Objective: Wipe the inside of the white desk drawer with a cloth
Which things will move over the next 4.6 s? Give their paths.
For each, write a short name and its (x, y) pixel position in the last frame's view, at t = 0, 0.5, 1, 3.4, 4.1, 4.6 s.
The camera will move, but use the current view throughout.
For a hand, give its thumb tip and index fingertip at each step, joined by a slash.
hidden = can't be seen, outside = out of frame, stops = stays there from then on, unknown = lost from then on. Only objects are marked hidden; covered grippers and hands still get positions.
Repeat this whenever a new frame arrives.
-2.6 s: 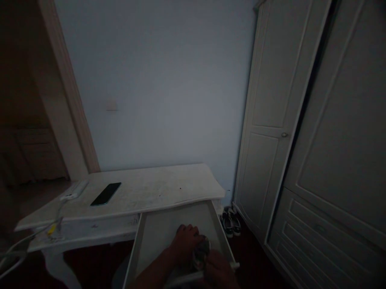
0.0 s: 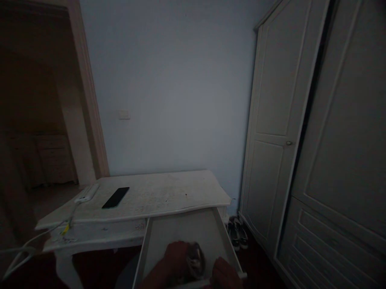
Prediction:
patterned beige cleaning cloth: hidden (180, 267) (199, 260) (189, 252) (187, 249) (186, 250)
right hand: (205, 287)/(211, 280) (206, 285)/(210, 280) (205, 286)/(210, 278) (186, 266)/(188, 238) (194, 247)/(188, 233) (194, 248)/(187, 239)

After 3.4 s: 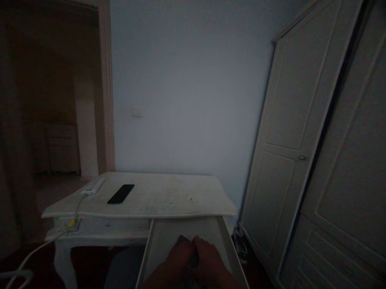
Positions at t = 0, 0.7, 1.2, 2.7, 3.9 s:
patterned beige cleaning cloth: (192, 258) (190, 256) (189, 256) (190, 249) (192, 253)
left hand: (197, 270)/(201, 251) (183, 262)/(187, 246) unknown
right hand: (190, 274)/(191, 243) (198, 254)/(192, 239) (197, 255)/(190, 245) (188, 261)/(192, 243) (197, 272)/(194, 248)

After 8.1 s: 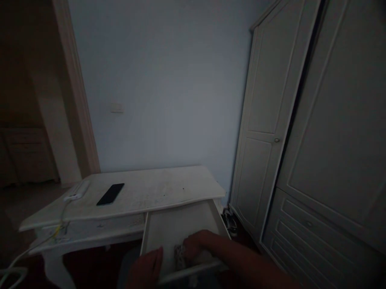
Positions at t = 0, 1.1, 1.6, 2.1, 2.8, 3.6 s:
patterned beige cleaning cloth: hidden hidden (198, 220) (152, 242) (171, 218) (199, 220)
left hand: (159, 259)/(163, 256) (161, 256)/(166, 256) (164, 259)/(166, 266) (163, 260)/(166, 267) (164, 261)/(165, 271) (164, 261)/(165, 270)

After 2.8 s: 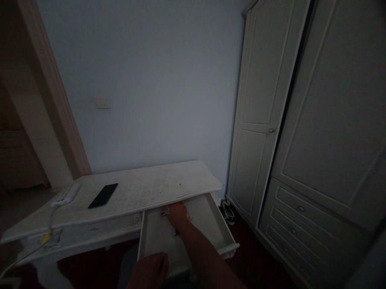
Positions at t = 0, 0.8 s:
patterned beige cleaning cloth: (168, 214) (196, 213)
right hand: (166, 217)/(168, 209) (192, 215)/(192, 203)

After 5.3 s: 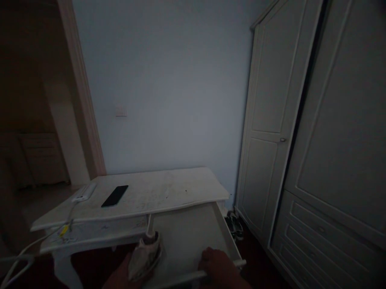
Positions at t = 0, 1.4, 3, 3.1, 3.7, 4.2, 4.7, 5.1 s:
patterned beige cleaning cloth: (145, 257) (158, 260) (209, 246) (210, 246) (212, 217) (186, 259) (180, 217) (209, 241)
left hand: (144, 266)/(142, 248) (154, 274)/(157, 259) unknown
right hand: outside/(202, 273) outside/(201, 274) outside/(197, 268) outside/(198, 268) (196, 278)/(207, 270) (202, 284)/(205, 269) stops

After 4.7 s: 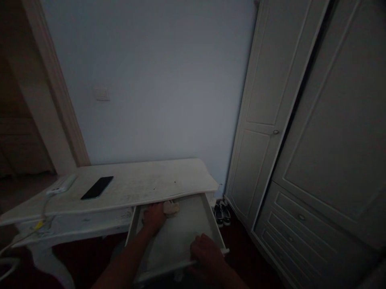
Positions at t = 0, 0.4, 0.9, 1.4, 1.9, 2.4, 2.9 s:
patterned beige cleaning cloth: (169, 209) (196, 231) (162, 223) (167, 208) (200, 203) (190, 244) (153, 251)
left hand: (165, 214)/(166, 205) (196, 237)/(194, 231) (155, 227)/(162, 215) (163, 210)/(164, 205) (196, 205)/(198, 195) (193, 253)/(193, 249) (142, 263)/(150, 242)
right hand: (187, 273)/(191, 259) (187, 273)/(191, 260) (188, 273)/(192, 259) (187, 276)/(190, 261) (186, 267)/(193, 261) (186, 272)/(192, 260) (150, 266)/(152, 245)

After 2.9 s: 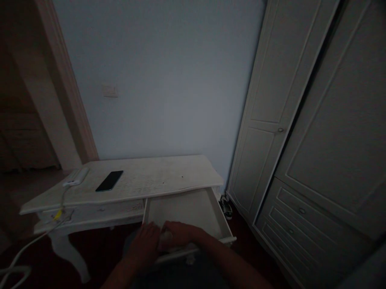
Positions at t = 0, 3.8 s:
patterned beige cleaning cloth: (165, 238) (177, 214)
right hand: (163, 251)/(163, 234) (177, 217)/(176, 204)

